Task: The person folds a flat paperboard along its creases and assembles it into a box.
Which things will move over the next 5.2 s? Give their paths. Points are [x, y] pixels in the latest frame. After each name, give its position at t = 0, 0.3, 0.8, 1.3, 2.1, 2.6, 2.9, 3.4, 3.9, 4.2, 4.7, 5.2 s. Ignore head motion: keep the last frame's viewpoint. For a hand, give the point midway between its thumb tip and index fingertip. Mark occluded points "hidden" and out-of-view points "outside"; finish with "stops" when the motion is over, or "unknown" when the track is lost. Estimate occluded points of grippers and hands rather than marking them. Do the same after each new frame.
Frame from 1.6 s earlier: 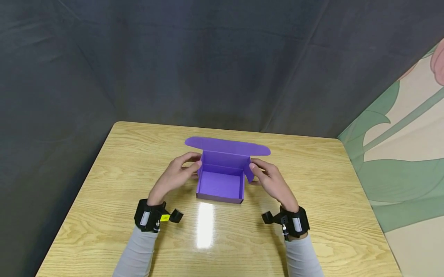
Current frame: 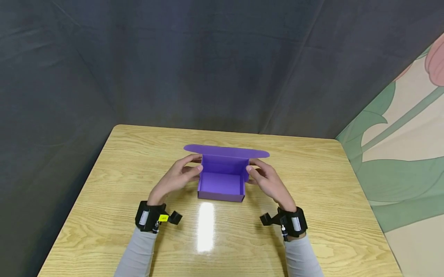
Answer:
left hand: [207, 161] [208, 162] [206, 163] [207, 162] [208, 164] [209, 166] [209, 168] [209, 169] [207, 172] [205, 174] [208, 178] [210, 177]
right hand: [249, 164] [249, 163] [250, 164] [249, 164] [249, 166] [248, 169] [248, 170] [248, 173] [249, 175] [248, 176] [246, 179] [246, 180]

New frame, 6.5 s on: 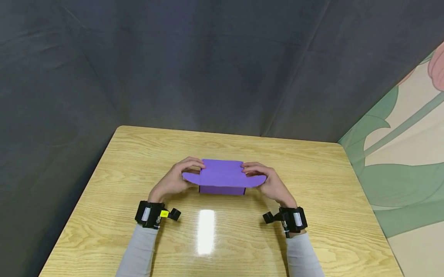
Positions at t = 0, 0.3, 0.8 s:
left hand: [207, 177] [209, 174] [210, 167]
right hand: [253, 179] [250, 177] [252, 168]

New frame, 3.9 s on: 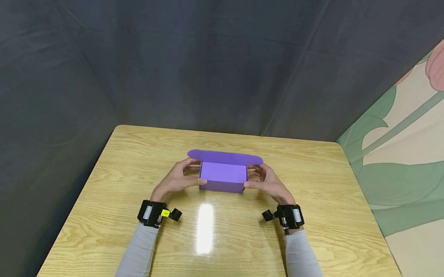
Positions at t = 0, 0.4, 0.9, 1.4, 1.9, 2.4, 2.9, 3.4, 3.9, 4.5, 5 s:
left hand: [209, 170] [196, 150] [197, 153] [195, 157] [196, 161] [199, 163] [204, 163] [206, 161] [207, 164] stops
right hand: [250, 173] [262, 161] [267, 158] [267, 162] [266, 164] [264, 166] [261, 167] [256, 167] [254, 169] stops

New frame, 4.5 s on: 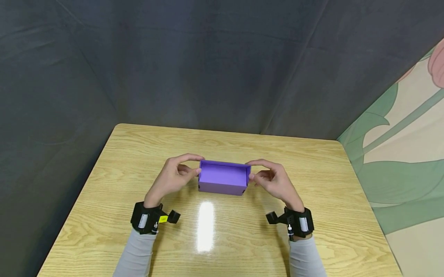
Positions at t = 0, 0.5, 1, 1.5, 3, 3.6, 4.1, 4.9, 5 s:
right hand: [253, 171] [253, 171] [252, 171] [252, 172] [248, 169] [248, 162] [248, 163] stops

